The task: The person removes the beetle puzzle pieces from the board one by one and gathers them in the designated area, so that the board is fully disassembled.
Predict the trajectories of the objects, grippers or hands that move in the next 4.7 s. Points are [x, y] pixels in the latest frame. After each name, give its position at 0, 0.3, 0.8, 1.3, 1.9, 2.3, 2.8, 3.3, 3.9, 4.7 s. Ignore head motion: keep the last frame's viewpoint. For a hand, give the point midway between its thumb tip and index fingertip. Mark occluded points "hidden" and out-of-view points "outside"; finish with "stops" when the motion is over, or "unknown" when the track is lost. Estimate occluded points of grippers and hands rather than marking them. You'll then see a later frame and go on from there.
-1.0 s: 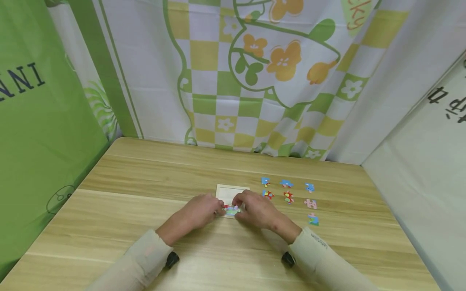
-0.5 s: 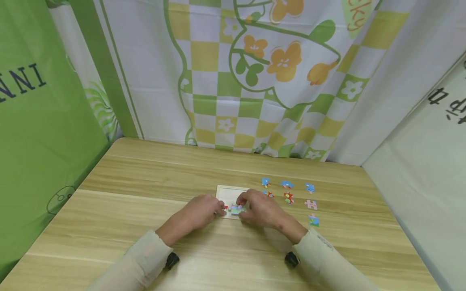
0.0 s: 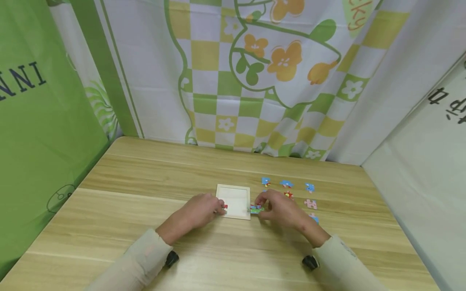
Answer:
green-edged puzzle piece: [256, 209] [267, 210] [283, 211] [291, 212] stops
right hand: [261, 209] [272, 209] [288, 211] [295, 213] [295, 215] [295, 215] [294, 212] [275, 207] [245, 208] [232, 211]

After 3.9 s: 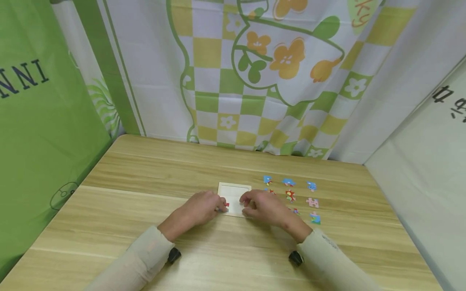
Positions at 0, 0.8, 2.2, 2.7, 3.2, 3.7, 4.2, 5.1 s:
blue, green and red corner puzzle piece: [226, 205] [226, 205] [224, 207] [224, 206] [227, 205] [245, 203] [263, 205] [269, 208]
left hand: [226, 211] [226, 211] [220, 209] [220, 208] [219, 209] [216, 211] stops
right hand: [246, 206] [234, 209] [234, 209] [232, 203] [235, 202] [253, 199] [271, 200] [276, 203]

